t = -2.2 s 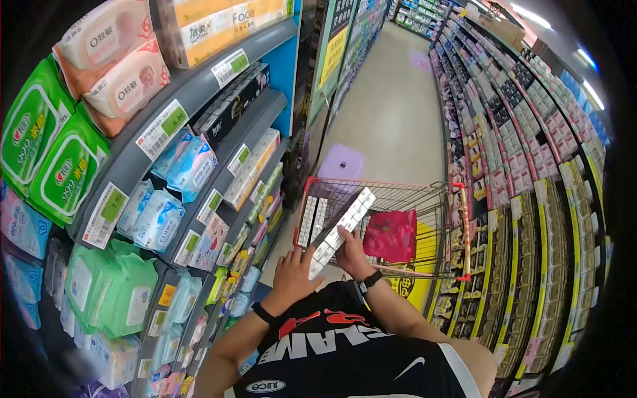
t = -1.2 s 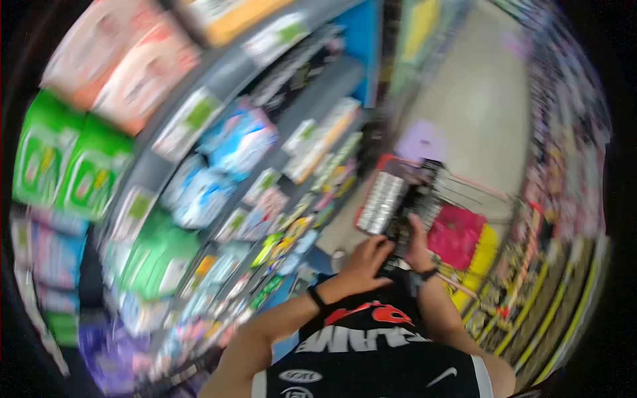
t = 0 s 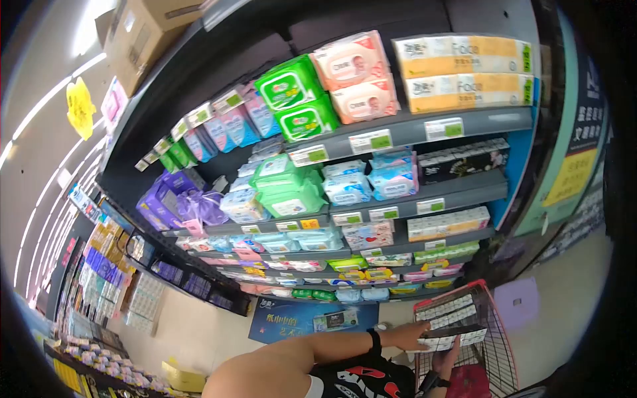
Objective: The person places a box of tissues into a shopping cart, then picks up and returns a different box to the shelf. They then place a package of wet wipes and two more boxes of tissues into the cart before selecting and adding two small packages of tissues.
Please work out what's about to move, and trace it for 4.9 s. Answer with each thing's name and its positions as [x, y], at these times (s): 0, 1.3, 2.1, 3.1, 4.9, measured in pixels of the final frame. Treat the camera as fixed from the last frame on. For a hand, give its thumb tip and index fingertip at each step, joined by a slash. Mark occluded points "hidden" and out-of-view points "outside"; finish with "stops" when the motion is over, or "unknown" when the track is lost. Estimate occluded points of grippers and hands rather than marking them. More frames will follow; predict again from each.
long black pack of pocket tissues: [448, 338] [453, 345] [449, 360] [446, 337] [448, 328]
left hand: [423, 351]/[428, 330] [426, 367]/[442, 347] [405, 350]/[418, 344] [414, 347]/[425, 340] [394, 311]/[404, 299]
right hand: [459, 335]/[450, 329] [463, 344]/[453, 344] [450, 361]/[442, 367] [438, 347]/[446, 343] [443, 363]/[438, 360]

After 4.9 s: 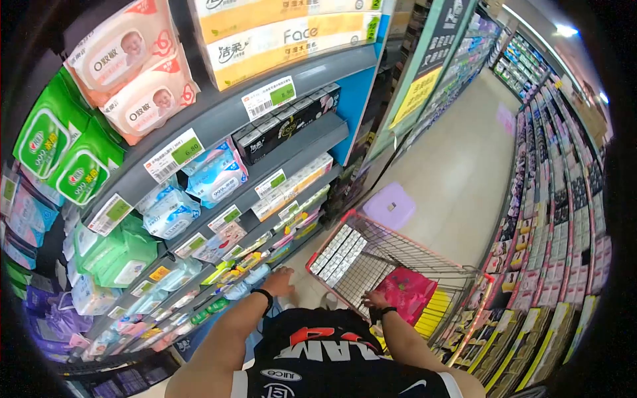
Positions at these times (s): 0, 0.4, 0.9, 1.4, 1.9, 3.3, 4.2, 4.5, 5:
long white and orange tissue pack: [293, 186] [293, 186] [293, 186] [305, 177] [301, 178] [306, 176] [305, 176] [295, 181] [295, 181]
left hand: [294, 287]/[293, 271] [296, 260]/[296, 242] [291, 206]/[279, 182] [288, 201]/[278, 182] [287, 207]/[273, 178] [292, 204]/[280, 183] [294, 206]/[296, 183] [313, 260]/[318, 239] [302, 227]/[289, 203]
right hand: [370, 290]/[363, 292] [356, 278]/[354, 279] [362, 293]/[358, 293] [360, 291]/[357, 292] [359, 292]/[357, 292] [360, 293]/[359, 295] [352, 296]/[352, 296] [346, 311]/[353, 298] [350, 308]/[359, 298]

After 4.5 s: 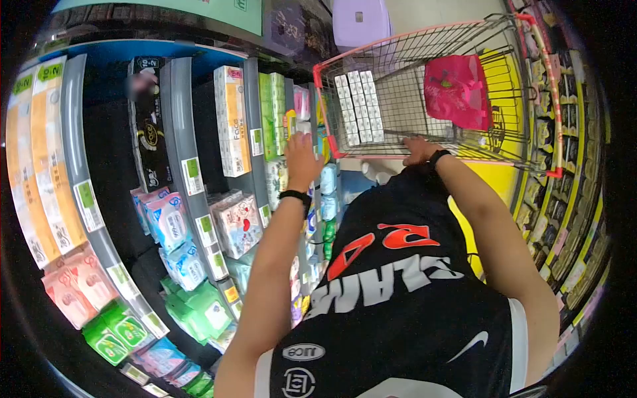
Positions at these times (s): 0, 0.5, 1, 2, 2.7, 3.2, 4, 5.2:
long green pack of pocket tissues: [278, 112] [277, 108] [275, 112] [324, 147] [320, 151] [313, 141] [296, 134] [334, 178]
left hand: [321, 155]/[303, 134] [290, 133]/[258, 131] [277, 143]/[259, 136] [318, 182]/[300, 164] [304, 197]/[291, 175] [280, 203]/[276, 173] [245, 209]/[257, 182] [276, 213]/[293, 192]
right hand: [405, 165]/[404, 142] [406, 159]/[406, 140] [406, 162]/[406, 145] [400, 167]/[354, 147] outside unknown

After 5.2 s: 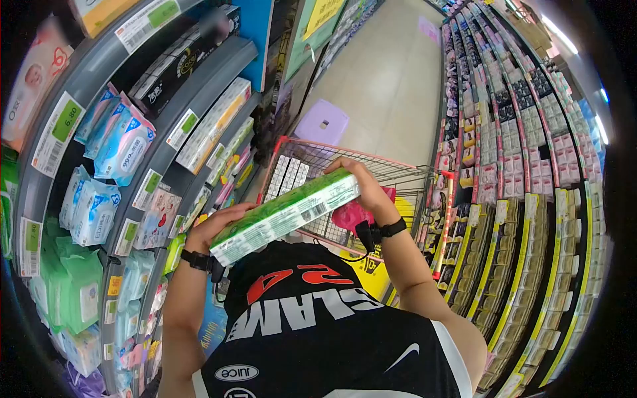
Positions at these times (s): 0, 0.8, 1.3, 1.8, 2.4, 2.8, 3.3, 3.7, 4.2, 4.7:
long green pack of pocket tissues: [286, 216] [284, 210] [310, 176] [327, 191] [333, 193] [323, 189] [293, 180] [287, 177] [285, 175] [280, 175]
left hand: [245, 213]/[260, 206] [247, 227]/[254, 202] [280, 212]/[278, 182] [299, 227]/[287, 207] [323, 225]/[310, 209] [317, 229]/[309, 219] [307, 240]/[301, 235] [301, 244]/[298, 236] [302, 231]/[298, 224] [278, 208]/[275, 200]
right hand: [346, 165]/[329, 175] [350, 152]/[329, 149] [299, 186]/[300, 178] [322, 194]/[318, 191] [323, 203]/[318, 204] [313, 201]/[313, 200] [282, 192]/[288, 191] [274, 192]/[285, 190] [272, 190]/[285, 187] [280, 191]/[276, 190]

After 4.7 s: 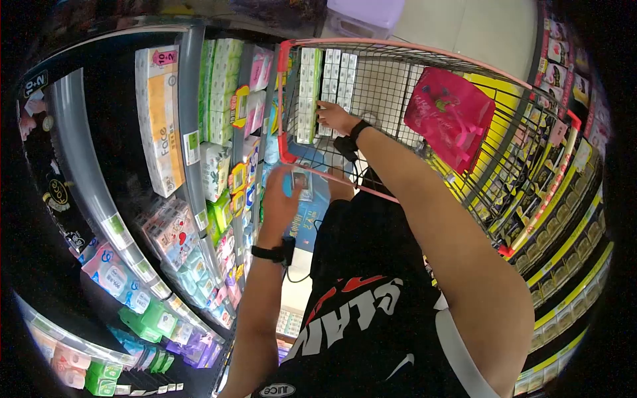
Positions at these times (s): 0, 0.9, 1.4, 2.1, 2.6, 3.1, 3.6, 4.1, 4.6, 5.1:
long green pack of pocket tissues: [225, 92] [227, 85] [222, 81] [375, 147] [360, 188] [328, 210] [322, 201] [357, 226] [369, 234] [316, 199]
left hand: [296, 183]/[290, 169] [212, 116]/[206, 121] [223, 129]/[211, 134] [333, 184]/[341, 167] [312, 221]/[330, 211] [313, 288]/[289, 262] [296, 259]/[254, 243] [302, 270]/[285, 254] [305, 268]/[290, 255] [275, 242]/[291, 226]
right hand: [318, 110]/[316, 103] [405, 138]/[401, 138] [412, 155]/[408, 155] [391, 170]/[388, 137] [369, 229]/[378, 187] [324, 240]/[316, 206] [299, 239]/[303, 201] [415, 232]/[352, 218] [435, 230]/[372, 225] [321, 220]/[310, 193]

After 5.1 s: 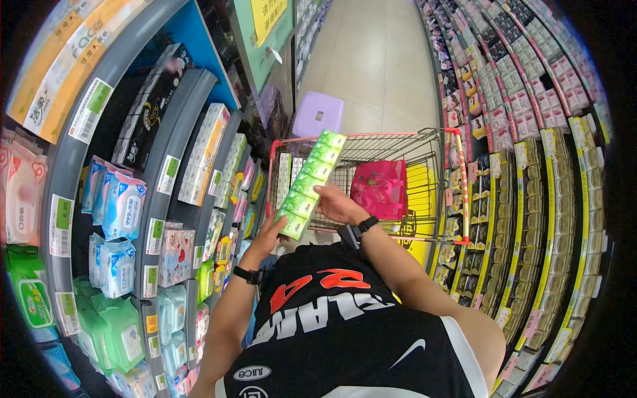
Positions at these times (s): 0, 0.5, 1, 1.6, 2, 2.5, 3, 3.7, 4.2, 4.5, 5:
long green pack of pocket tissues: [311, 185] [336, 179] [314, 185] [303, 186] [295, 185] stops
left hand: [285, 217]/[293, 217] [300, 243]/[298, 237] [281, 256]/[288, 262] [297, 260]/[299, 264] [306, 273]/[301, 272] [263, 233]/[258, 225] [231, 176]/[225, 176] [213, 181]/[203, 178] [217, 174]/[205, 174] [208, 172]/[199, 174] [207, 168]/[202, 173]
right hand: [317, 185]/[307, 182] [331, 185]/[334, 181] [309, 190]/[317, 188] [298, 191]/[310, 190] [290, 189]/[301, 190] [303, 204]/[302, 204] [337, 205]/[339, 207] [343, 213]/[343, 212] [344, 221]/[345, 221] [331, 236]/[327, 218] [333, 234]/[328, 220]

